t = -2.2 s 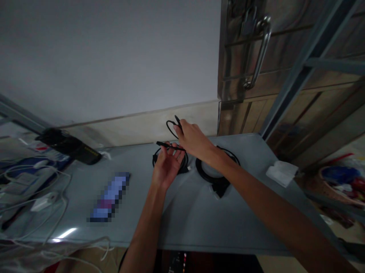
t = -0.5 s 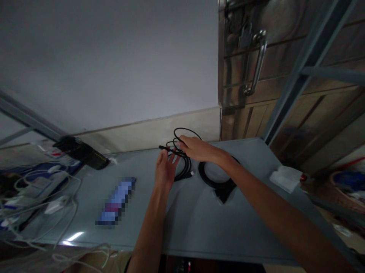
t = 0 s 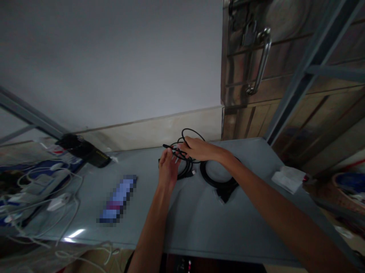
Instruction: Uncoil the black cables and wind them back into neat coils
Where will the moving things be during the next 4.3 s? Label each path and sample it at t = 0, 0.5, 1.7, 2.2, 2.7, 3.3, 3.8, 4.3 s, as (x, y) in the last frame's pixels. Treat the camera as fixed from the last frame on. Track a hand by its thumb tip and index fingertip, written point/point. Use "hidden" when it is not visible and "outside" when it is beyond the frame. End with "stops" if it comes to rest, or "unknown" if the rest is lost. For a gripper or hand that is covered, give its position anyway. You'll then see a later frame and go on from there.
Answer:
thin black cable: (185, 146) (186, 141) (185, 145) (183, 147) (178, 143) (175, 132) (184, 131) (185, 130)
left hand: (171, 149)/(171, 149) (178, 151)/(173, 148) (174, 150)/(173, 142) (179, 151)/(175, 143) (176, 149)/(178, 151) (124, 142)/(131, 142) (65, 174)/(70, 171) (115, 161)/(102, 163)
right hand: (177, 147)/(184, 149) (185, 144)/(188, 142) (189, 146)/(189, 143) (180, 156)/(187, 147) (181, 149)/(181, 149) (282, 38)/(252, 87) outside/(349, 63) outside/(325, 56)

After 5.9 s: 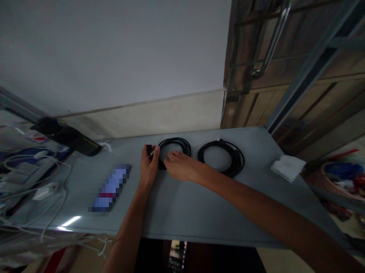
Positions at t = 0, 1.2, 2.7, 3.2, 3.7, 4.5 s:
thick black cable: (221, 157) (221, 157) (221, 157) hidden hidden (233, 99)
right hand: (168, 166)/(167, 163) (169, 166)/(165, 168) (200, 172)/(200, 162) unknown

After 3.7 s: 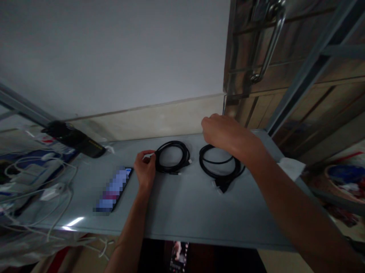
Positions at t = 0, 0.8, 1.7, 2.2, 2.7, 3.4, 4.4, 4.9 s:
thin black cable: (172, 157) (172, 157) (168, 151) (166, 147) stops
thick black cable: hidden (230, 105) (184, 170) (178, 200) (185, 197) (186, 196) (190, 200) (189, 200)
left hand: (154, 154)/(154, 152) (161, 153)/(159, 153) (158, 150)/(167, 147) unknown

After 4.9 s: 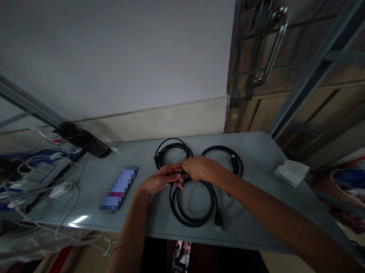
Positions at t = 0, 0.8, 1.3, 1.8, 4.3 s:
thick black cable: (193, 200) (173, 170) (169, 162) (161, 156) (199, 114)
left hand: (182, 178)/(191, 171) (154, 153)/(157, 154) (146, 148)/(154, 148) (141, 150)/(153, 152) (140, 157)/(139, 144)

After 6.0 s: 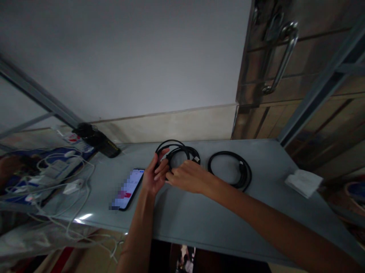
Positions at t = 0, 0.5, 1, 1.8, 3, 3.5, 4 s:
thick black cable: (169, 152) (170, 187) (173, 179) (171, 155) (176, 163) stops
left hand: (155, 155)/(166, 150) (148, 163)/(155, 170) (149, 164)/(162, 168) (159, 151)/(159, 148) unknown
right hand: (168, 181)/(173, 179) (159, 176)/(154, 154) (169, 165)/(170, 164) (176, 154)/(181, 155) (192, 150)/(197, 147) (205, 177)/(208, 167) (204, 185)/(204, 175)

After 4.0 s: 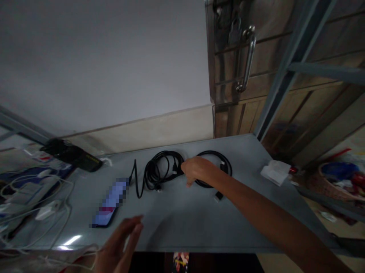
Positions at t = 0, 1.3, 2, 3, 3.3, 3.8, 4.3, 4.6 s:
thin black cable: (167, 165) hidden (167, 168) (168, 174) (168, 174) (169, 177) (170, 180) (165, 181)
thick black cable: (154, 171) (165, 160) (163, 164) (164, 171) (165, 172) (166, 176) (167, 179) (162, 180)
left hand: (142, 226)/(142, 218) (176, 171)/(178, 160) (160, 169)/(151, 158) (155, 172)/(151, 161) (157, 173)/(153, 162) (157, 173)/(154, 162) (158, 174)/(158, 164) (159, 173)/(158, 164)
right hand: (189, 188)/(187, 178) (182, 172)/(179, 166) (174, 164)/(174, 159) (177, 165)/(173, 162) (177, 165)/(173, 162) (179, 165)/(176, 164) (174, 167)/(173, 162) (171, 210)/(170, 186)

